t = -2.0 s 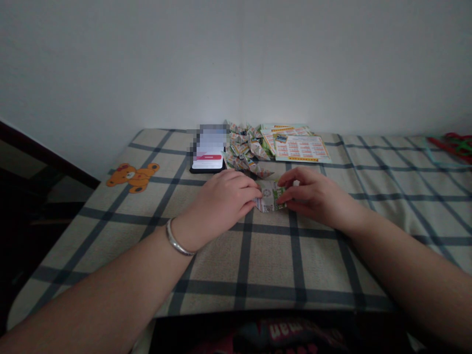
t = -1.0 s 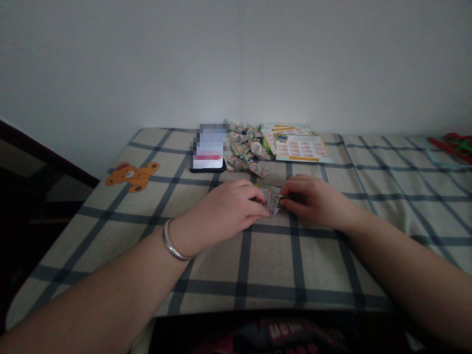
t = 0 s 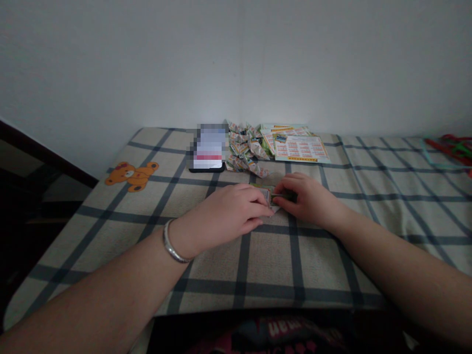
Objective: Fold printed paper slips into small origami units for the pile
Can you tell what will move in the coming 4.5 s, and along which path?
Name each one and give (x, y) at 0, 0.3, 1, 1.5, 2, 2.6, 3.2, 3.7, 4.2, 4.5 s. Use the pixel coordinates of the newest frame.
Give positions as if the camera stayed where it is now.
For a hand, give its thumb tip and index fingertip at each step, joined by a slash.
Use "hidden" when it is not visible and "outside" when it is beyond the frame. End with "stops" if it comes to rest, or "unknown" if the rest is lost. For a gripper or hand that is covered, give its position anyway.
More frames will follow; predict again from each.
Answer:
right hand: (276, 199)/(278, 199) (277, 199)/(278, 198) (276, 201)/(273, 198) (277, 202)/(274, 201) (277, 201)/(271, 200) (283, 201)/(276, 201) (282, 211)/(281, 213) (286, 207)/(279, 208) (290, 203)/(282, 204) (293, 201)/(284, 201)

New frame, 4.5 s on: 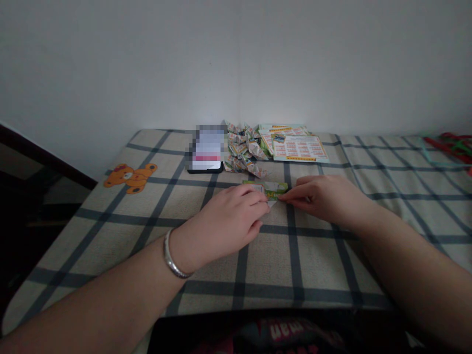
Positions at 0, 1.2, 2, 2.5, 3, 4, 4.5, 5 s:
folded printed paper slip: (268, 193) (267, 192) (266, 194) (265, 195) (263, 193) (270, 203) (267, 214) (268, 213)
left hand: (261, 221)/(268, 214) (259, 226)/(266, 214) (256, 223)/(264, 210) (249, 212)/(250, 196) (249, 204)/(245, 192) (256, 206)/(263, 203) (254, 205)/(261, 207) (258, 211)/(261, 214)
right hand: (291, 201)/(282, 201) (280, 212)/(279, 215) (293, 198)/(291, 200) (291, 197)/(289, 199) (281, 198)/(281, 190) (285, 196)/(272, 193) (281, 209)/(271, 209) (281, 211)/(281, 212)

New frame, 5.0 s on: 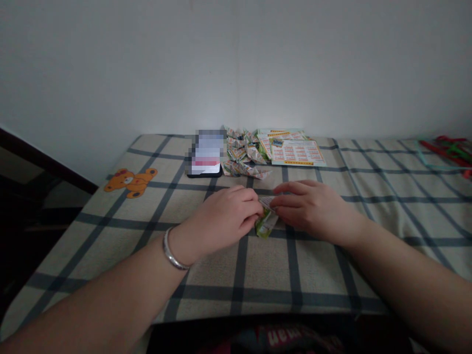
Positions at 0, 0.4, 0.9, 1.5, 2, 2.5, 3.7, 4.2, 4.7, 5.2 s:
folded printed paper slip: (266, 217) (264, 207) stops
left hand: (256, 215)/(259, 218) (264, 230)/(258, 213) (262, 219)/(261, 211) (260, 214)/(256, 211) (258, 211)/(253, 211) (257, 209)/(252, 210) (257, 205)/(253, 206) (254, 204)/(251, 206) (254, 203)/(252, 206) (260, 207)/(258, 206)
right hand: (280, 215)/(279, 216) (275, 216)/(276, 215) (274, 218)/(274, 219) (276, 214)/(275, 215) (275, 209)/(272, 211) (285, 208)/(284, 211) (269, 203)/(277, 206) (271, 203)/(278, 206) (269, 204)/(277, 205) (272, 200)/(278, 201)

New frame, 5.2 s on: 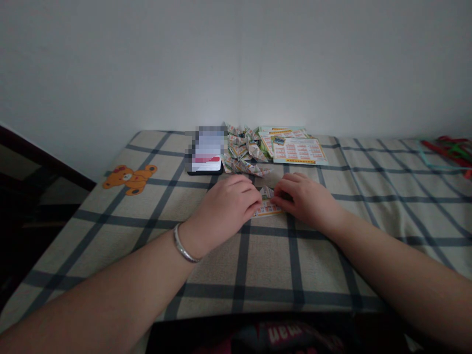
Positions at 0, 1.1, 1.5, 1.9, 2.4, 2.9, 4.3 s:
left hand: (261, 205)/(259, 204) (259, 213)/(261, 212) (257, 211)/(261, 211) (250, 209)/(254, 211) (245, 208)/(246, 213) (240, 207)/(245, 215) (251, 205)/(259, 192)
right hand: (273, 198)/(279, 199) (281, 207)/(270, 209) (283, 206)/(273, 209) (294, 204)/(285, 209) (298, 202)/(288, 209) (303, 200)/(293, 207) (281, 204)/(282, 197)

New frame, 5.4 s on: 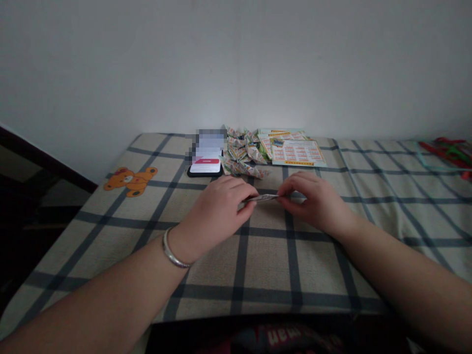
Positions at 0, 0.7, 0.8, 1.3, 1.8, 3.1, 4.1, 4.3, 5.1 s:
left hand: (253, 202)/(255, 200) (252, 201)/(255, 206) (249, 202)/(251, 206) (255, 216)/(257, 210) (253, 205)/(252, 206) (254, 205)/(258, 206) (258, 211)/(257, 209) (259, 210)/(256, 209) (256, 206)/(254, 208)
right hand: (282, 198)/(281, 198) (280, 203)/(278, 204) (281, 204)/(279, 204) (274, 211)/(274, 209) (272, 208)/(272, 205) (270, 213)/(273, 213) (272, 208)/(274, 211) (272, 206)/(273, 209) (271, 203)/(274, 206)

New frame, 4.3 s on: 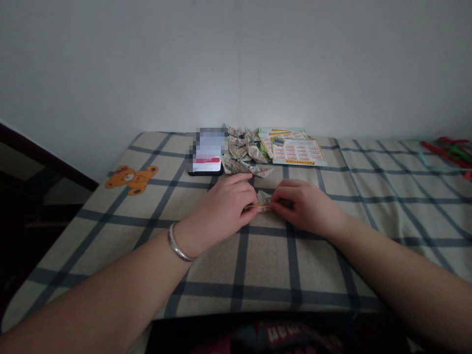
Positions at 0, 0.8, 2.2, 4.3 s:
left hand: (260, 209)/(256, 207) (256, 205)/(255, 207) (253, 210)/(256, 210) (241, 208)/(244, 210)

